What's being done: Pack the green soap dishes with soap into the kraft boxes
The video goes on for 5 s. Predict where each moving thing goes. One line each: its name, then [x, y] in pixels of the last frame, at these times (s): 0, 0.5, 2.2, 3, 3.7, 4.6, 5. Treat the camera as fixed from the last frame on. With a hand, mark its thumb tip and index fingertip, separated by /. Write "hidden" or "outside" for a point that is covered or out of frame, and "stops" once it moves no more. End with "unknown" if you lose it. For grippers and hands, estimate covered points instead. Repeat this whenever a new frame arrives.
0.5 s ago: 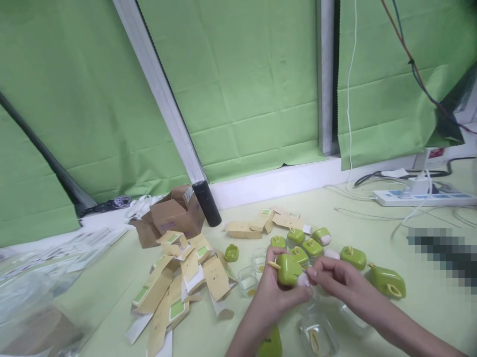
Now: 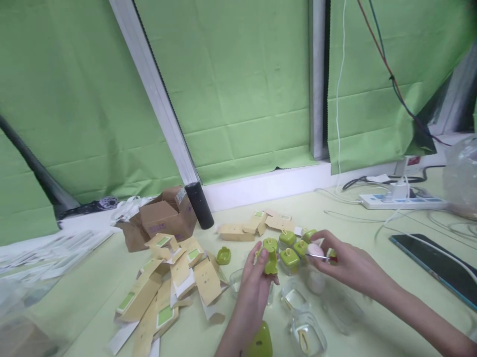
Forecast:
green soap dish lid: [269, 256] [291, 268] [243, 313] [234, 316] stops
green soap dish lid: [289, 257] [289, 257] [289, 257] [279, 259] [296, 288] [282, 272] [275, 279]
thin metal tool: [320, 258] [303, 269] [341, 211] hidden hidden hidden [302, 294]
white soap piece: [315, 252] hidden [318, 261] stops
clear plastic dish base: [290, 267] [290, 267] [290, 267] [277, 272] hidden hidden hidden
yellow loop strap: hidden hidden [290, 256] hidden hidden [276, 259] [269, 266]
left hand: [267, 248]/[269, 243] [282, 256]/[299, 260] [254, 325]/[248, 294] [293, 277]/[274, 243] [309, 302]/[293, 267] [288, 266]/[290, 261] [286, 279]/[278, 263]
right hand: [312, 258]/[310, 248] [304, 269]/[311, 278] [335, 218]/[336, 219] [282, 250]/[284, 253] [299, 274]/[302, 280] [315, 251]/[315, 274] [297, 283]/[311, 310]

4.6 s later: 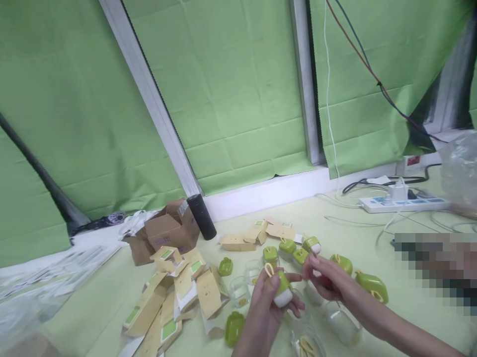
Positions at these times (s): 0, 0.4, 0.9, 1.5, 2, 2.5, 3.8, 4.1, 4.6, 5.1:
green soap dish lid: [279, 283] [271, 289] [278, 297] [283, 294] [266, 285] [290, 293] [225, 302] [208, 332] [217, 337] [227, 343]
thin metal tool: hidden [297, 304] [293, 290] [308, 305] [320, 265] hidden hidden hidden [276, 340] hidden
white soap piece: [283, 297] [288, 298] [294, 299] [300, 299] [315, 264] hidden hidden hidden [347, 290] [347, 290]
yellow loop strap: [269, 270] [263, 277] [266, 289] [269, 285] hidden hidden [265, 332] [265, 332] hidden hidden
left hand: [282, 276]/[286, 271] [280, 290]/[275, 273] [297, 302]/[280, 282] [290, 294]/[282, 281] [261, 272]/[273, 270] [283, 282]/[297, 278] [228, 290]/[228, 282] [217, 330]/[211, 321] unknown
right hand: [307, 260]/[309, 284] [291, 293]/[307, 321] [292, 289]/[306, 316] [291, 319]/[289, 290] [313, 267]/[312, 256] [300, 285]/[309, 297] [313, 308]/[316, 316] [298, 306]/[299, 314] [288, 342]/[280, 353] [329, 281]/[325, 279]

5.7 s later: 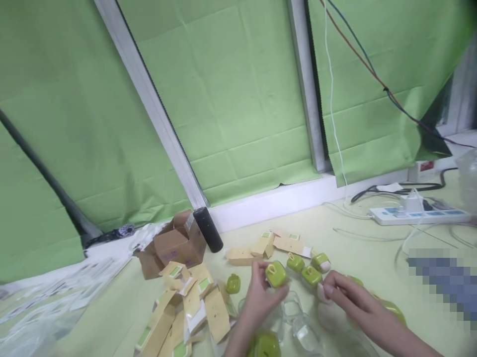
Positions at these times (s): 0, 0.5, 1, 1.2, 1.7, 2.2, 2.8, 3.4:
green soap dish lid: [276, 274] [306, 317] [320, 279] [310, 300] [283, 301] [291, 321] [281, 326] [261, 301]
white soap piece: hidden hidden hidden hidden [288, 316] [305, 336] [299, 311] [294, 292]
clear plastic dish base: [275, 285] [282, 334] outside outside outside stops
yellow loop strap: [272, 270] hidden hidden hidden [269, 293] [278, 305] [273, 313] hidden
left hand: [286, 288]/[276, 271] [307, 334]/[304, 306] outside outside/[280, 353] [278, 294]/[284, 296] [309, 333]/[292, 308] [307, 343]/[288, 318] [255, 288]/[262, 278]
right hand: [325, 287]/[330, 304] [313, 313]/[319, 318] [325, 270]/[331, 280] [310, 291]/[319, 299] [312, 300]/[330, 322] [307, 316]/[324, 348] [323, 296]/[345, 323] [294, 302]/[297, 298]

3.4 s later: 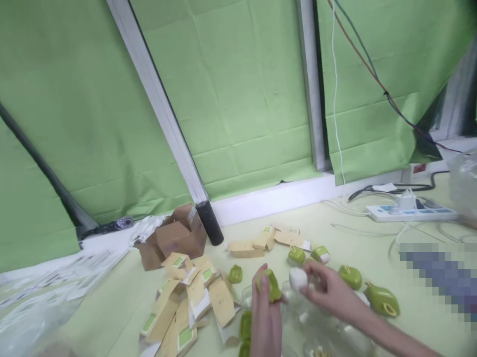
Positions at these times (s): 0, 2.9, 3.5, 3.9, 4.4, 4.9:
green soap dish lid: [269, 286] outside outside stops
green soap dish lid: [297, 256] [297, 256] [296, 254] [306, 270] [319, 255] [311, 285]
white soap piece: [298, 279] [287, 276] stops
white soap piece: hidden hidden hidden hidden [314, 259] [308, 275]
clear plastic dish base: hidden hidden hidden [290, 281] [271, 249] [281, 262]
yellow loop strap: hidden hidden hidden [303, 261] [319, 249] [307, 268]
left hand: [263, 274]/[267, 266] [220, 351]/[222, 336] [300, 278]/[293, 264] [313, 293]/[294, 262] [274, 240]/[271, 235] [299, 265]/[313, 273]
right hand: [299, 287]/[301, 284] [312, 263]/[310, 266] [292, 251]/[291, 245] [303, 280]/[295, 269] [322, 253]/[316, 256] [312, 280]/[306, 270]

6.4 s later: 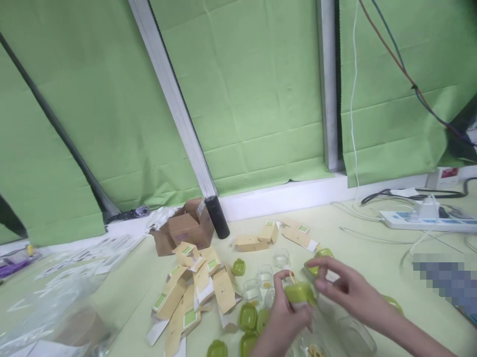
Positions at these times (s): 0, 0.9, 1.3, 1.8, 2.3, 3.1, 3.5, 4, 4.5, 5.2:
green soap dish lid: [300, 293] [323, 255] [318, 268] [297, 287] [301, 288] [309, 290] [264, 258] hidden hidden hidden
green soap dish lid: [314, 267] [314, 267] [314, 267] [314, 267] [314, 267] [314, 267] [314, 267] [314, 267] [296, 265] [341, 254]
thin metal tool: hidden hidden [327, 250] [325, 273] [323, 298] hidden hidden [344, 280] hidden hidden
white soap piece: [301, 298] [295, 299] [261, 256] [265, 258] stops
clear plastic dish base: hidden hidden hidden hidden hidden hidden hidden hidden [309, 273] [304, 252]
yellow loop strap: [314, 263] [314, 263] [314, 263] [314, 263] [314, 263] [314, 263] [314, 263] [300, 261] [287, 258] [296, 263]
left hand: [314, 308]/[292, 277] [307, 307]/[297, 286] [263, 246]/[261, 243] [291, 265]/[304, 269] [293, 273]/[300, 273] [308, 286]/[314, 280] [269, 254]/[270, 251] [310, 270]/[306, 250] [308, 287]/[300, 255] [313, 260]/[304, 243]
right hand: [315, 284]/[315, 274] [319, 237]/[327, 252] [318, 248]/[323, 265] [315, 262]/[314, 276] [307, 289]/[315, 301] [307, 291]/[327, 299] [334, 347]/[328, 349] [348, 285]/[341, 291] [339, 258]/[344, 276] [347, 240]/[354, 256]

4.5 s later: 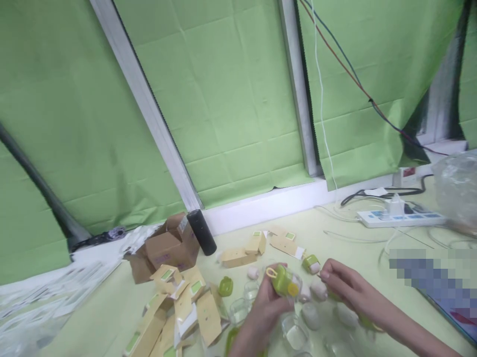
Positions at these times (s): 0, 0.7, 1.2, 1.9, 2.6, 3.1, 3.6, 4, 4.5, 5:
green soap dish lid: [280, 280] [321, 262] [291, 294] [279, 299] [283, 305] [271, 307] [289, 300] [289, 301] [295, 295] [269, 284]
thin metal tool: hidden hidden hidden [297, 309] [298, 311] [301, 305] [305, 298] [306, 288] [308, 278] [310, 270]
white soap piece: hidden hidden [300, 310] hidden hidden hidden hidden hidden [309, 297] [303, 271]
clear plastic dish base: [293, 287] [290, 262] stops
yellow loop strap: [271, 273] [279, 278] [286, 282] [270, 287] [273, 291] [263, 297] [279, 286] [279, 288] [288, 288] hidden
left hand: [292, 303]/[284, 267] [299, 271]/[289, 252] [300, 292]/[297, 285] [293, 308]/[279, 282] [300, 312]/[288, 290] [292, 312]/[281, 291] [307, 310]/[292, 282] [308, 308]/[293, 283] [307, 296]/[292, 274] [265, 275]/[258, 263]
right hand: [319, 268]/[326, 285] [325, 248]/[334, 263] [316, 264]/[314, 286] [297, 311]/[308, 341] [297, 309]/[308, 342] [335, 256]/[354, 294] [306, 295]/[317, 337] [304, 297]/[319, 338] [305, 289]/[293, 281] [302, 281]/[298, 271]

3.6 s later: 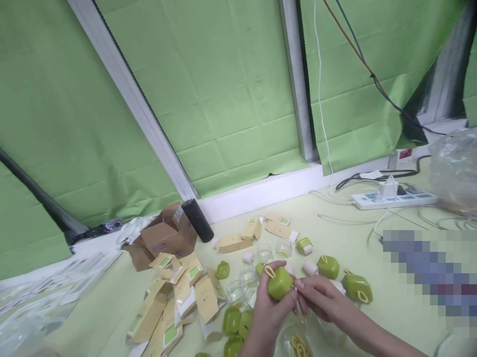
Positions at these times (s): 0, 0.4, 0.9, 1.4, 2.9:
green soap dish lid: [279, 284] [280, 285] [286, 278] [261, 269] [284, 303]
thin metal tool: [294, 282] [297, 272] [300, 262] [301, 255] hidden
white soap piece: hidden hidden [299, 280] [295, 256] [297, 281]
yellow loop strap: [270, 272] [269, 274] [279, 272] hidden [271, 307]
left hand: [297, 292]/[283, 267] [298, 291]/[284, 268] [297, 280]/[284, 259] [256, 262]/[251, 250] [298, 320]/[280, 278]
right hand: [295, 279]/[306, 317] [293, 282]/[307, 317] [295, 273]/[285, 265] [294, 264]/[290, 255] [280, 316]/[276, 306]

